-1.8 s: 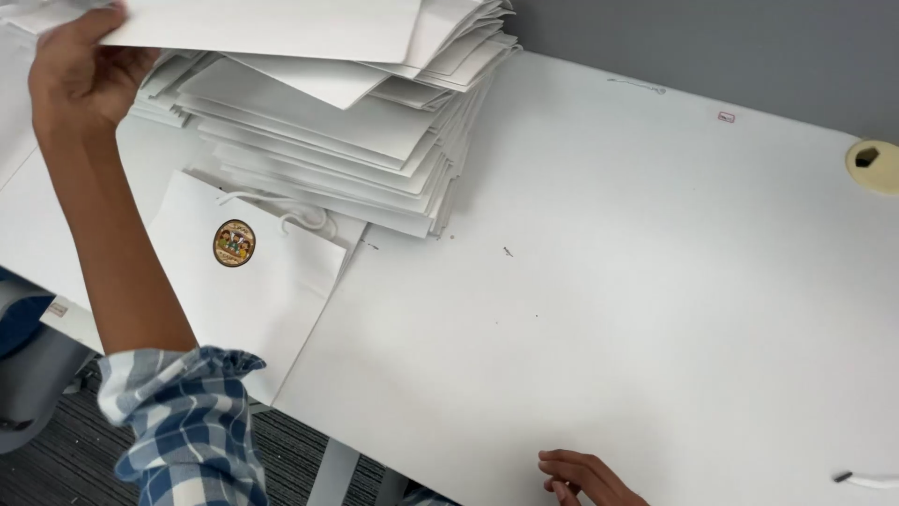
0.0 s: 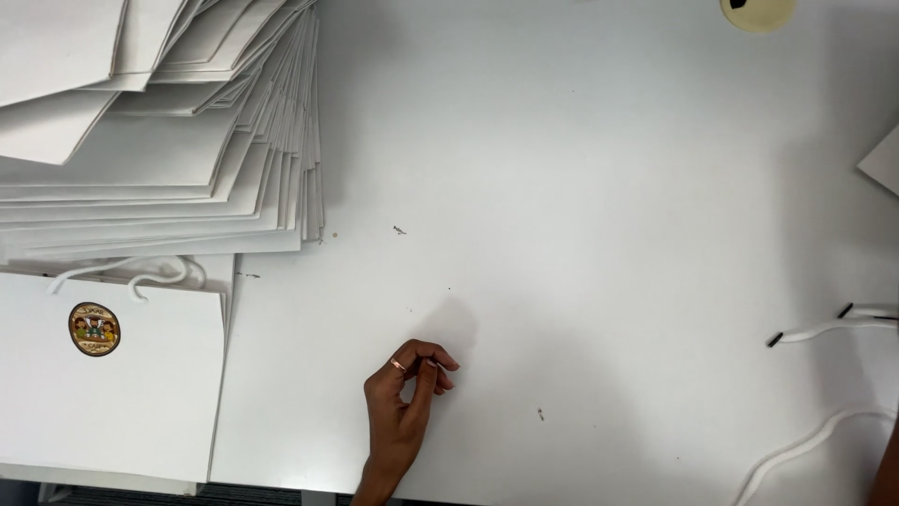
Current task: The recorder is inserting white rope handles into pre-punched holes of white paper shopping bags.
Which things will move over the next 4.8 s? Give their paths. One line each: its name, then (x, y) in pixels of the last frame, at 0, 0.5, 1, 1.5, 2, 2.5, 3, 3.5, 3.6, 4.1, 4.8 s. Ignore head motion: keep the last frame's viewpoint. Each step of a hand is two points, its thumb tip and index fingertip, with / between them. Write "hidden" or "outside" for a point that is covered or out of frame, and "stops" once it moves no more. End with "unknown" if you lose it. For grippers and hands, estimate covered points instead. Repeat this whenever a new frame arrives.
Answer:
white paper bag with round logo: hidden (633, 242) (562, 307) (553, 313) (547, 328) (536, 335) (538, 335) (549, 341) (551, 349) (560, 359) (577, 354)
white rope handle with black tips: (812, 441) (812, 441) (812, 441) (790, 467) (688, 402) (636, 408) (654, 383) (668, 429) (646, 430) (575, 441) (538, 427)
left hand: (430, 355)/(448, 362) (423, 363)/(424, 346) (524, 406)/(457, 323) (481, 384)/(460, 296) (579, 468)/(569, 374) (507, 395)/(487, 330) (480, 381)/(439, 302) (474, 389)/(459, 311) (473, 389)/(468, 318) (481, 340)/(486, 326) (498, 329)/(496, 323)
right hand: (869, 180)/(857, 152) (614, 352)/(585, 319) (605, 441)/(585, 406) (819, 463)/(822, 424) (731, 441)/(745, 423) (673, 406)/(673, 383) (681, 403)/(671, 375) (627, 400)/(629, 380) (608, 400)/(603, 379) (554, 354)/(556, 342) (520, 338)/(527, 332)

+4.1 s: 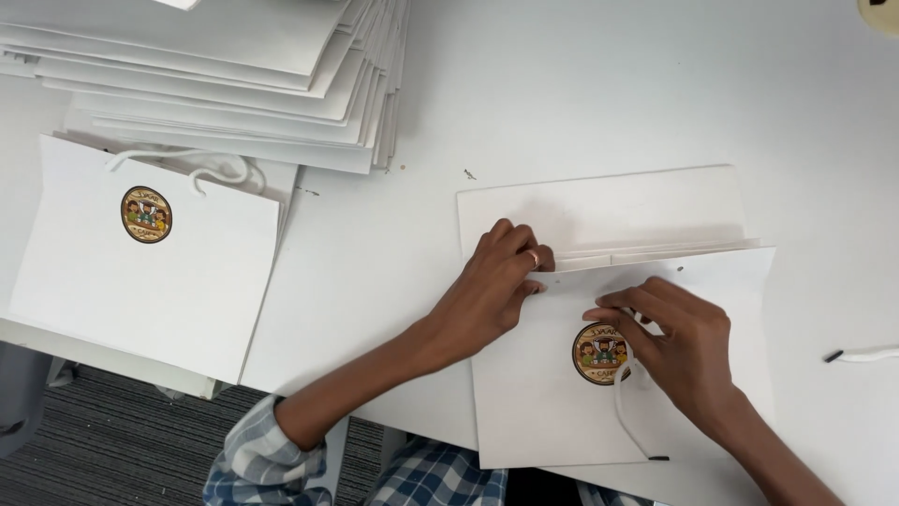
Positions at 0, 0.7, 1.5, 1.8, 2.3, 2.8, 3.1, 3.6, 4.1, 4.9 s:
white paper bag with round logo: (615, 316) (632, 315) (630, 318) (626, 320) (620, 323) (616, 323) (602, 327) (585, 316) (580, 311) (581, 309)
white rope handle with black tips: (621, 394) (594, 371) (605, 372) (601, 374) (595, 361) (604, 329) (605, 307) (595, 293) (614, 270) (624, 329)
left hand: (536, 287)/(544, 273) (554, 280)/(551, 274) (540, 275)/(557, 265) (544, 297)/(565, 286) (546, 283)/(549, 277) (542, 263)/(545, 249) (529, 258)/(533, 231) (495, 234)/(508, 205) (532, 251)/(557, 218) (619, 281)/(657, 247)
right hand: (602, 316)/(607, 304) (574, 292)/(584, 286) (567, 308)/(588, 301) (562, 310)/(585, 309) (563, 302)/(581, 294) (596, 277)/(603, 260) (629, 278)/(633, 267) (594, 378)/(558, 363) (667, 292)/(673, 279) (659, 293)/(675, 290)

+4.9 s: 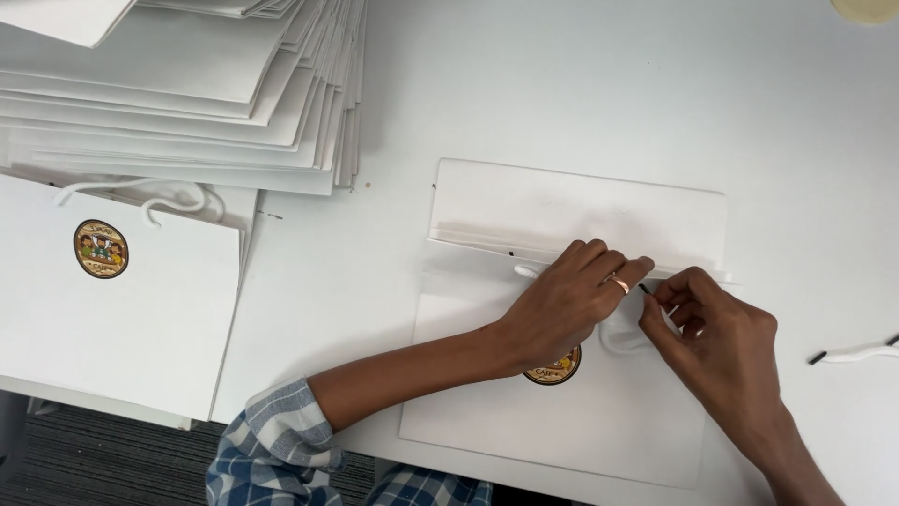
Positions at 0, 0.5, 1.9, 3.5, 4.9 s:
white rope handle with black tips: (612, 342) (628, 319) (598, 349) stops
white rope handle with black tips: (860, 354) (860, 354) (860, 354) hidden (511, 288)
left hand: (606, 293)/(644, 258) (597, 288)/(647, 265) (600, 279)/(580, 279) (455, 333)/(497, 282) (485, 329)/(482, 320)
right hand: (648, 304)/(663, 300) (656, 293)/(668, 275) (704, 308)/(710, 288) unknown

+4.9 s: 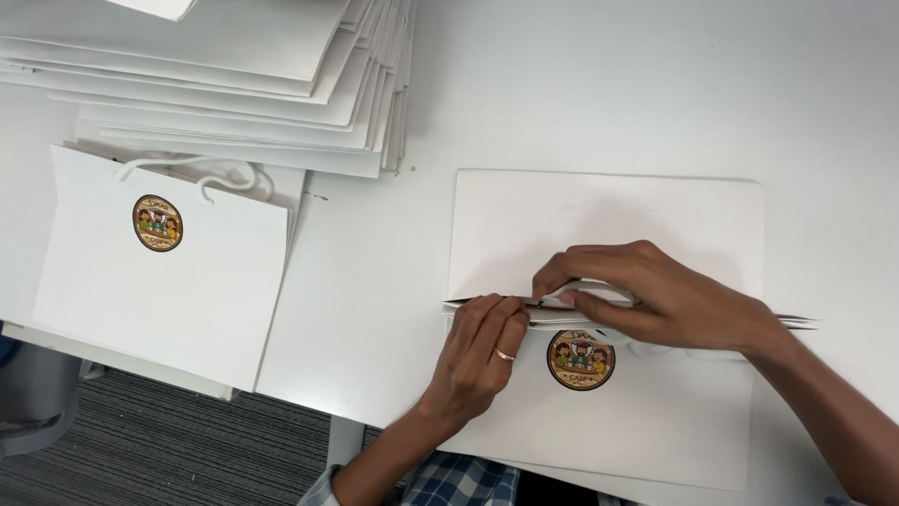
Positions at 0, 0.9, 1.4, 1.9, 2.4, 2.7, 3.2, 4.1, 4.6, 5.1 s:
white rope handle with black tips: (590, 290) (595, 291) (781, 193) (759, 229) (642, 215) (642, 225) (642, 228) (623, 234) (620, 236) (627, 231)
right hand: (564, 302)/(542, 293) (556, 285)/(560, 284) (828, 183)/(834, 215) (888, 213)/(856, 203) (698, 257)/(685, 246) (683, 296)/(673, 289) (683, 304)/(677, 297) (714, 348)/(675, 331) (693, 332)/(658, 303) (686, 284)/(670, 273)

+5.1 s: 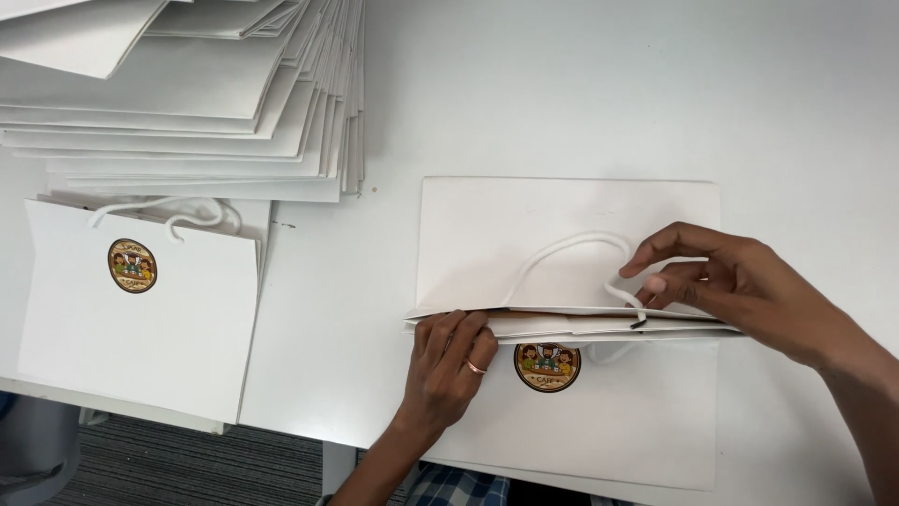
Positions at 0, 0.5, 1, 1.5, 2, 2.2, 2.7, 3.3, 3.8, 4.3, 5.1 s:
white paper bag with round logo: (569, 332) (569, 331) (569, 332) (580, 343) (577, 339) (576, 336) (576, 342) (577, 343) (582, 334) (603, 255) outside
white rope handle with black tips: (607, 356) (607, 356) (607, 356) (607, 356) (607, 356) (590, 329) (636, 213) (624, 157) (604, 256) stops
white rope handle with black tips: (587, 236) (592, 230) (597, 229) (716, 191) (623, 184) (623, 184) (614, 188) (594, 159) (604, 172) (604, 172) hidden
left hand: (490, 339)/(484, 338) (490, 340)/(485, 337) (490, 341)/(486, 338) (483, 321)/(500, 284) (501, 315)/(503, 262) (499, 313)/(502, 261) (499, 314)/(502, 262) (499, 314)/(504, 262) (416, 379)/(412, 392) (377, 423)/(321, 356) outside
right hand: (648, 284)/(634, 273) (661, 276)/(651, 250) (659, 289)/(670, 255) (758, 238)/(764, 194) (594, 355)/(598, 308) (595, 356)/(592, 322) (630, 236)/(629, 216) (613, 174)/(604, 151) (746, 370)/(772, 372) (754, 363)/(790, 330) (653, 345)/(645, 331)

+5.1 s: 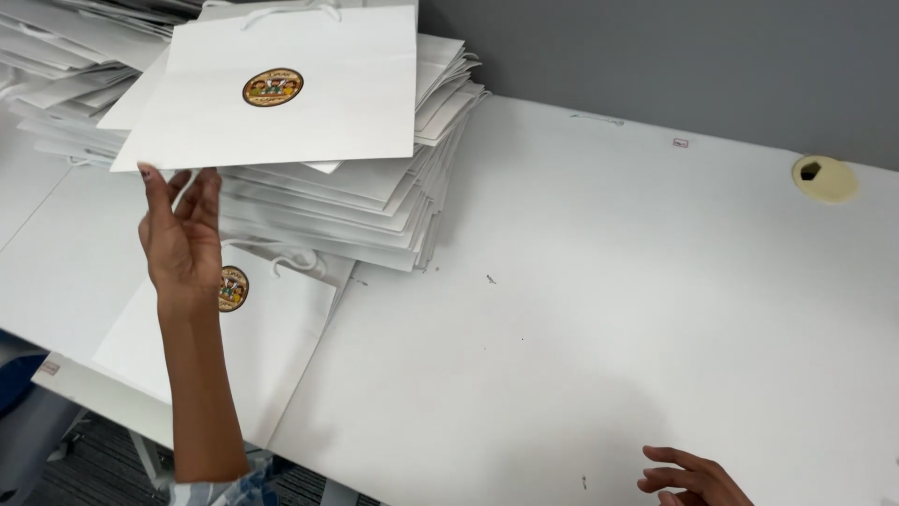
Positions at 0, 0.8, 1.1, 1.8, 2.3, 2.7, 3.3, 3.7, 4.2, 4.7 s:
white paper bag with round logo: (281, 87) (376, 156) stops
white paper bag with round logo: hidden outside outside (644, 349) (602, 397) (624, 432) (623, 419) (626, 419) (629, 420) (635, 421)
white rope handle with black tips: hidden hidden hidden hidden hidden outside (520, 453) (531, 444) (532, 449) (535, 459)
left hand: (146, 173)/(188, 177) (499, 365)/(513, 382) (498, 368)/(512, 387) (525, 393)/(501, 336) (476, 426)/(463, 361) (482, 388)/(480, 366) (561, 380)/(569, 346) (568, 386)/(579, 356) (568, 388)/(571, 367) (569, 393)/(571, 379)
right hand: (660, 476)/(653, 462) outside outside (549, 460)/(542, 424) outside (896, 488)/outside (567, 457)/(567, 441) (597, 398)/(605, 387) (581, 395)/(591, 383) (587, 409)/(604, 393)

